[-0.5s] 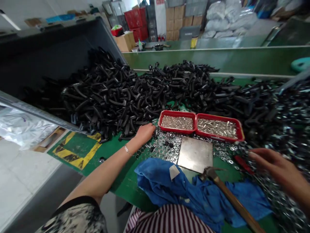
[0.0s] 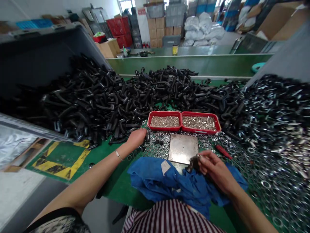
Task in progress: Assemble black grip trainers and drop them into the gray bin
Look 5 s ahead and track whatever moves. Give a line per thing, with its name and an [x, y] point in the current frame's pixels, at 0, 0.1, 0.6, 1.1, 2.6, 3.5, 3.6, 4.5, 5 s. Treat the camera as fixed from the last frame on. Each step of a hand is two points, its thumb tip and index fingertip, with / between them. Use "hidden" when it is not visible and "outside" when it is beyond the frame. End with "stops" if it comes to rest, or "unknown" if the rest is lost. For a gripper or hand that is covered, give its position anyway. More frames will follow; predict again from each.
black grip handle with slotted head: [147, 138] [147, 139] [149, 136] [147, 145] [168, 145] [181, 151] [180, 148] [178, 146] [180, 148]
silver metal spring: [199, 156] [191, 167] [198, 157] [194, 158] [191, 156] [199, 150] [197, 149] [180, 134] [176, 135]
left hand: [143, 135]/[145, 134] [143, 136]/[146, 135] [144, 138]/[151, 135] [145, 144]/[153, 140] [166, 143]/[171, 140] [186, 158]/[188, 147] [183, 153]/[184, 144] [186, 141]/[184, 144] [183, 136]/[185, 141]
right hand: [201, 158]/[199, 157] [191, 168]/[190, 164] [194, 157]/[193, 156] [191, 159]/[192, 157] [197, 156]/[195, 154] [198, 152]/[196, 149] [199, 151]/[197, 147] [211, 146]/[211, 147] [214, 146]/[213, 148]

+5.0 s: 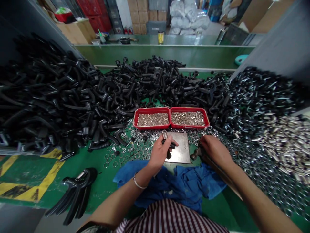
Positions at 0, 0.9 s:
black grip handle with slotted head: [170, 150] [177, 154]
silver metal spring: [165, 135] [173, 141]
left hand: [172, 136]/[174, 141] [177, 143]/[178, 144]
right hand: [203, 142]/[202, 143] [182, 150]/[180, 150]

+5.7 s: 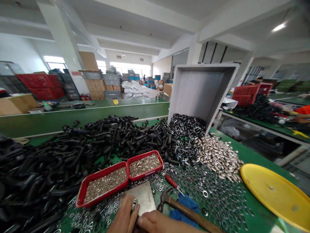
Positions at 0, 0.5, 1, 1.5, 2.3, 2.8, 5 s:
wooden-handled claw hammer: [186, 211] [172, 201] [177, 206] [176, 201] [164, 199] [162, 192] [175, 198]
black grip handle with slotted head: [136, 223] [131, 212] [131, 212] [131, 212] [137, 209] [137, 212] hidden
silver metal spring: [134, 205] [144, 202] [144, 202] [144, 202] [144, 203] [144, 205] hidden
left hand: [136, 210]/[139, 206] [144, 167]/[145, 170] [141, 163]/[142, 165] [125, 193]/[124, 193] [145, 211]/[137, 194] [144, 217]/[134, 195] [113, 153]/[114, 154]
right hand: [137, 223]/outside [176, 210]/[173, 217] [185, 212]/[179, 205] [173, 207]/[177, 212] [161, 208]/[159, 202] [158, 199]/[156, 187] unknown

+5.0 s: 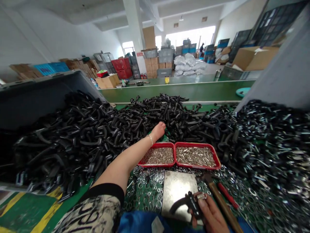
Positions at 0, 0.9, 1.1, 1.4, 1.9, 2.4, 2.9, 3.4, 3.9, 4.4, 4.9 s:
black grip handle with slotted head: hidden outside outside outside outside outside [177, 207] stops
black grip handle with hooked end: [163, 128] outside outside outside outside outside [175, 195] [172, 194] [172, 194] [172, 194] [176, 191]
silver metal spring: hidden [187, 200] [187, 201] [189, 203] outside outside [185, 192] stops
left hand: [162, 131]/[163, 132] [176, 196]/[177, 201] [179, 199]/[180, 207] [179, 202]/[181, 207] [184, 227]/[185, 221] outside [189, 181]/[180, 178] [184, 152]/[183, 153] [185, 154]/[185, 153] [169, 182]/[171, 183] [178, 192]/[177, 195]

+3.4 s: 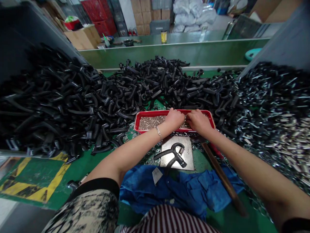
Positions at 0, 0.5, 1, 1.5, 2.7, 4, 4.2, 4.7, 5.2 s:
wooden-handled claw hammer: [219, 172] [219, 172] [219, 172] [219, 172] [214, 161] [216, 202] stops
red-handled screwdriver: [217, 152] [217, 152] [217, 152] [217, 152] hidden [216, 145] [224, 140] [190, 140] [189, 141]
black grip handle with slotted head: [174, 160] [174, 160] [174, 160] [174, 161] [181, 164] [172, 165] [171, 162] stops
black grip handle with hooked end: [170, 151] [170, 151] [170, 151] [174, 149] [177, 151] [182, 162] stops
silver metal spring: [181, 150] [181, 150] [181, 150] [182, 151] [182, 154] [174, 147] stops
left hand: [182, 119]/[181, 120] [183, 119]/[183, 119] [167, 144]/[169, 144] [176, 150]/[174, 152] [178, 164]/[180, 155] [177, 161]/[175, 147] [176, 159]/[176, 147] [176, 160]/[174, 150] [176, 161]/[173, 149]
right hand: [188, 120]/[188, 121] [191, 116]/[192, 117] [194, 153]/[192, 152] [185, 144]/[186, 148] [209, 165]/[204, 149] [216, 150]/[221, 150] [213, 145]/[216, 144] [184, 143]/[186, 143] [181, 146]/[183, 145]

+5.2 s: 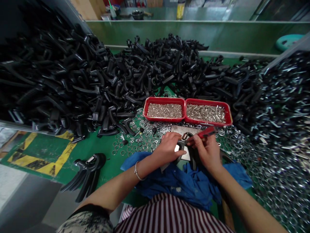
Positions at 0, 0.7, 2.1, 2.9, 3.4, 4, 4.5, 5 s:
red-handled screwdriver: [203, 133] [209, 132] [197, 138] [234, 136] [227, 141] [219, 146] [219, 146] hidden
left hand: [185, 152]/[184, 140] [186, 153]/[184, 140] [185, 150]/[183, 139] [188, 151]/[182, 140] [177, 112]/[176, 115] unknown
right hand: [194, 137]/[196, 137] [202, 135]/[202, 135] [189, 139]/[191, 138] [229, 142]/[229, 146] [183, 126]/[183, 116] [171, 110]/[173, 115] [171, 110]/[173, 110] [168, 114]/[170, 109]

